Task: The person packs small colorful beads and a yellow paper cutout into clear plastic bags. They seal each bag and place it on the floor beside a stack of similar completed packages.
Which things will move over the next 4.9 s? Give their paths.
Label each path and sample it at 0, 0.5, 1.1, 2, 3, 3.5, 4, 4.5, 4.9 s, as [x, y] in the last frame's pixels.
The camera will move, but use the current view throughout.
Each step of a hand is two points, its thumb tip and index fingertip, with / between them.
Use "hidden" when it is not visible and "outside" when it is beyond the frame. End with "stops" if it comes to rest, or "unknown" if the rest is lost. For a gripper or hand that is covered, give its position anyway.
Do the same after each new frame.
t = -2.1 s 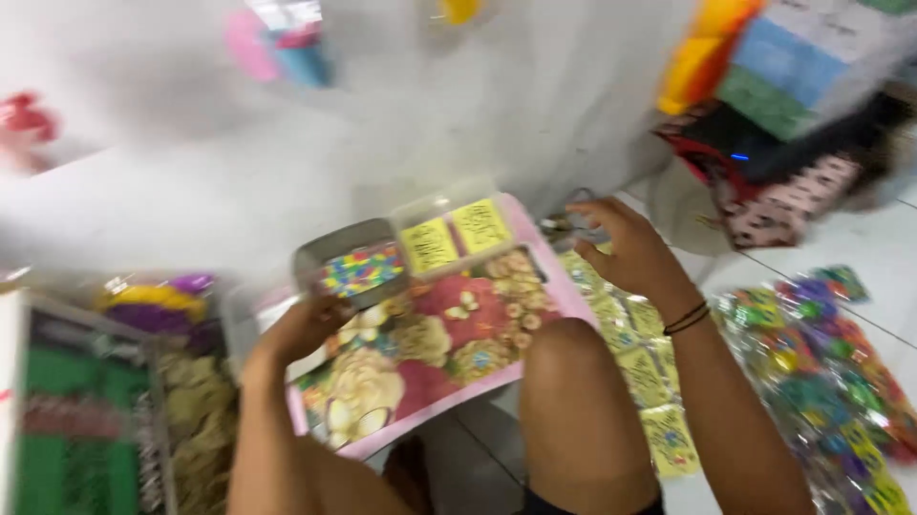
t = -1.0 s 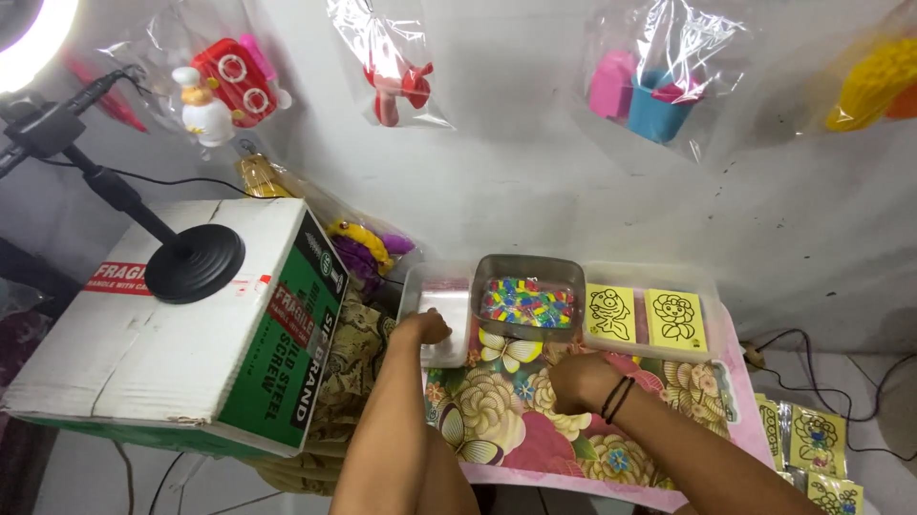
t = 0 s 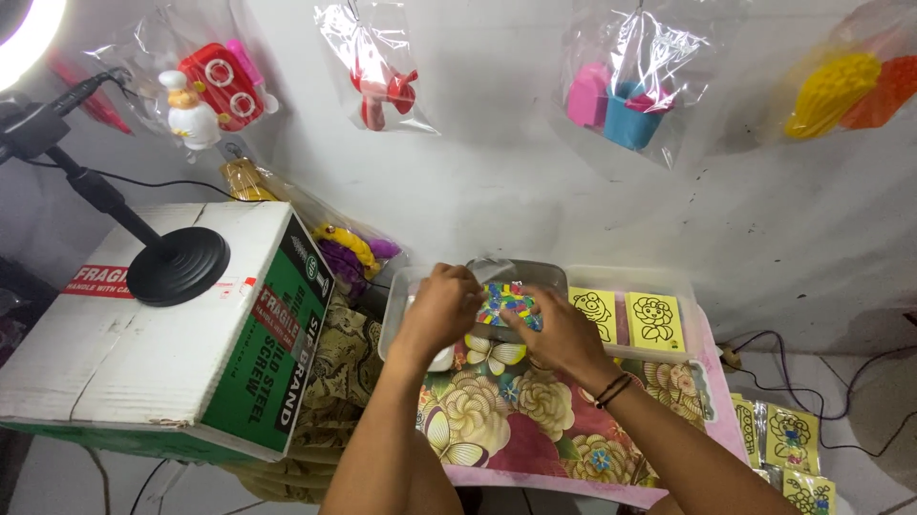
clear plastic bag: [480, 275] [545, 327] [544, 318] [537, 318] [515, 302] stops
yellow fish picture card: [592, 312] [592, 312] [592, 312] [592, 312] [592, 312] [588, 316] [585, 309] [605, 287] [589, 286]
left hand: [479, 301]/[478, 300] [522, 313]/[517, 314] [539, 315]/[539, 319] [532, 315]/[530, 323] [503, 310]/[489, 315] stops
right hand: [509, 313]/[524, 298] [568, 278]/[563, 281] [571, 274]/[558, 282] [561, 292]/[542, 319] [593, 332]/[599, 307] [593, 326]/[602, 302] [603, 317]/[608, 286] [629, 293]/[626, 268] [619, 276]/[602, 260]

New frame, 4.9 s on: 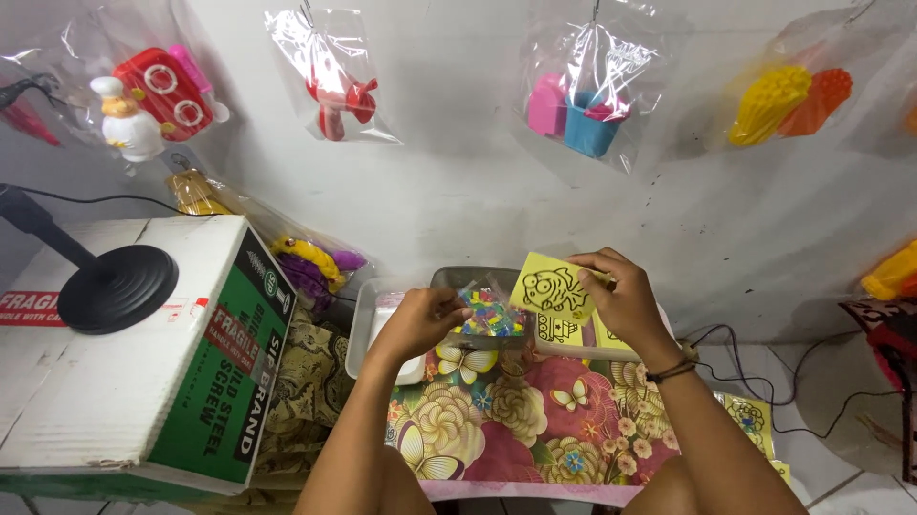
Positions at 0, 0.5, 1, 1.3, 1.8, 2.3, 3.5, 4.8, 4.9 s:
clear plastic bag: [484, 306] [488, 322] [486, 325] [487, 324] [483, 351] [479, 335] [487, 334] [479, 311] [476, 311]
yellow fish picture card: [555, 288] [551, 296] [547, 315] [536, 318] [521, 338] [505, 298] [434, 330] [442, 320] [440, 319]
left hand: [466, 318]/[458, 322] [478, 322]/[476, 331] [481, 322]/[475, 338] [478, 329]/[473, 344] [488, 342]/[486, 355] [479, 315]/[476, 329] [492, 314]/[493, 325] [455, 329]/[462, 301] [448, 325]/[455, 299]
right hand: [583, 276]/[565, 261] [576, 278]/[553, 267] [556, 293]/[533, 284] [556, 295]/[534, 280] [534, 311]/[518, 282] [546, 283]/[546, 261] [517, 325]/[506, 298] [543, 283]/[540, 302] [539, 300]/[538, 315]

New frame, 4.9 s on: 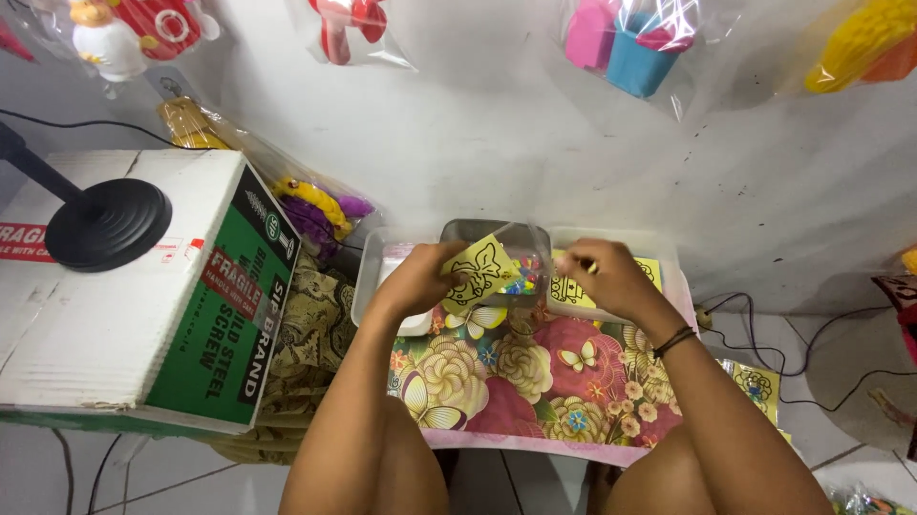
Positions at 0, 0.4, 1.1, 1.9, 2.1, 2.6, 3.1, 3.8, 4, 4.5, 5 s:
clear plastic bag: [493, 267] [492, 260] [487, 250] [487, 254] [488, 258] [487, 253] [491, 261] [500, 308] [506, 312] [518, 325] [516, 323]
yellow fish picture card: [479, 273] [477, 267] [471, 259] [474, 264] [475, 268] [470, 266] [473, 270] [486, 316] [493, 320] [504, 332] [503, 329]
small bunch of colorful beads: hidden hidden [511, 272] [515, 276] [516, 277] [511, 277] [549, 236] [526, 286] [515, 291] [500, 311] [498, 314]
left hand: [462, 281]/[471, 253] [461, 277]/[468, 253] [457, 271]/[461, 253] [458, 278]/[463, 261] [458, 278]/[463, 260] [454, 278]/[461, 258] [457, 281]/[465, 259] [471, 313]/[493, 284] [479, 312]/[497, 286] [490, 329]/[507, 306] [487, 327]/[502, 303]
right hand: [563, 260]/[560, 275] [534, 302]/[531, 308] [510, 282]/[533, 294] [500, 283]/[532, 297] [502, 282]/[535, 302] [516, 266]/[529, 287] [559, 256]/[561, 236] [546, 294]/[543, 265] [536, 300]/[541, 266] [518, 316]/[524, 293] [519, 311]/[519, 309]

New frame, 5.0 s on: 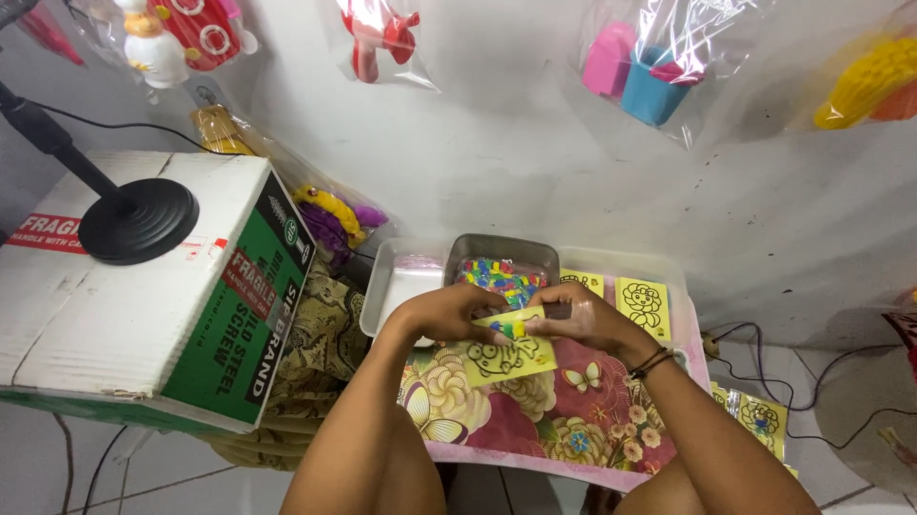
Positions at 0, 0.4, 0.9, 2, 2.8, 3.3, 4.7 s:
clear plastic bag: [523, 339] [530, 332] [534, 330] [519, 276] [515, 280] [519, 279] [531, 304]
yellow fish picture card: [510, 345] [519, 338] [523, 336] [507, 283] [504, 286] [505, 285] [517, 308]
small bunch of colorful beads: [506, 329] [502, 318] [503, 320] [496, 272] [493, 276] [493, 276] [500, 292]
left hand: [494, 342]/[511, 319] [492, 332]/[492, 321] [496, 329]/[500, 320] [485, 286]/[483, 276] [483, 287]/[486, 280] [483, 288]/[484, 279] [491, 300]/[491, 293]
right hand: [527, 327]/[526, 325] [527, 317]/[532, 315] [525, 318]/[533, 315] [541, 363]/[547, 358] [542, 348]/[534, 351] [539, 342]/[537, 347] [590, 276]/[585, 271]

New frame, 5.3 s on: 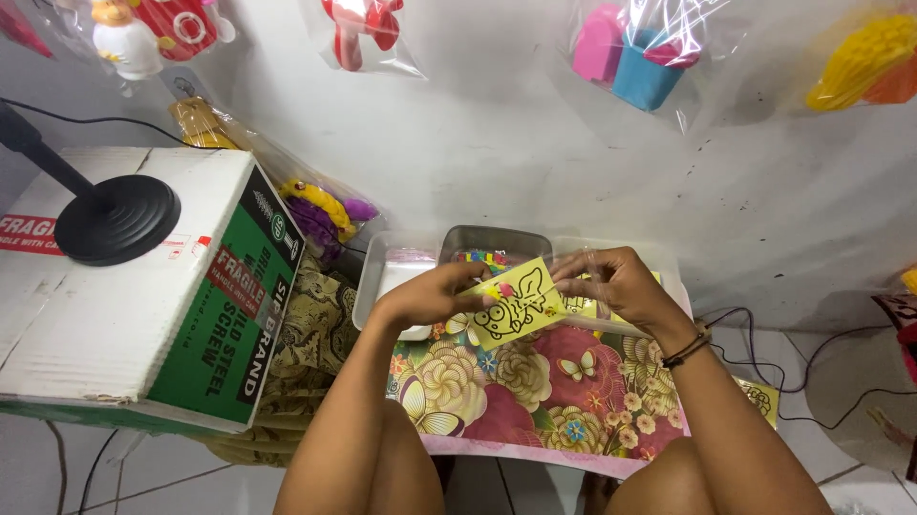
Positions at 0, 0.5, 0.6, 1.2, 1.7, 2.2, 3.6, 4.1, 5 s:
clear plastic bag: [526, 298] [525, 314] [525, 314] [524, 319] [523, 310] [517, 295] [529, 296] [519, 289] [520, 289]
yellow fish picture card: [514, 303] [517, 323] [516, 322] [517, 326] [516, 314] [511, 301] [532, 307] [519, 299] [520, 299]
small bunch of colorful beads: [500, 290] [500, 311] [496, 310] [498, 315] [496, 303] [490, 292] [519, 317] hidden hidden
left hand: [487, 297]/[488, 292] [491, 324]/[505, 296] [488, 324]/[504, 294] [491, 338]/[510, 298] [491, 335]/[509, 281] [492, 325]/[505, 278] [495, 286]/[495, 273] [488, 277]/[485, 284] [487, 277]/[480, 285]
right hand: [564, 284]/[560, 278] [556, 291]/[557, 287] [560, 290]/[558, 285] [557, 303]/[554, 297] [548, 308]/[544, 300] [599, 238]/[544, 277] [561, 272]/[564, 223] stops

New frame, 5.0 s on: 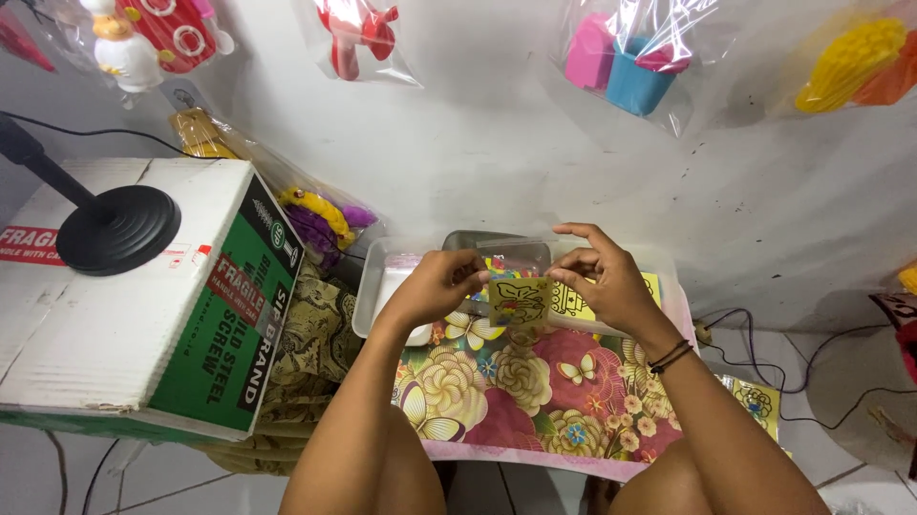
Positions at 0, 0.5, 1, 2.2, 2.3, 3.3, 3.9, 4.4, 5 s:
clear plastic bag: [519, 290] [516, 289] [517, 295] [524, 308] [526, 310] [528, 313] [533, 304] [517, 299] [513, 312]
left hand: [485, 278]/[479, 287] [482, 268]/[482, 279] [482, 273]/[479, 282] [491, 279]/[489, 285] [491, 279]/[488, 286] [487, 277]/[486, 289] [493, 275]/[490, 288] [506, 297]/[505, 299] [495, 295]/[484, 308]
right hand: [559, 275]/[559, 227] [548, 280]/[543, 256] [549, 280]/[545, 274] [555, 274]/[552, 276] [556, 273]/[553, 276] [556, 275]/[554, 282] [563, 271]/[562, 282] [524, 298]/[511, 291] [547, 284]/[539, 283]

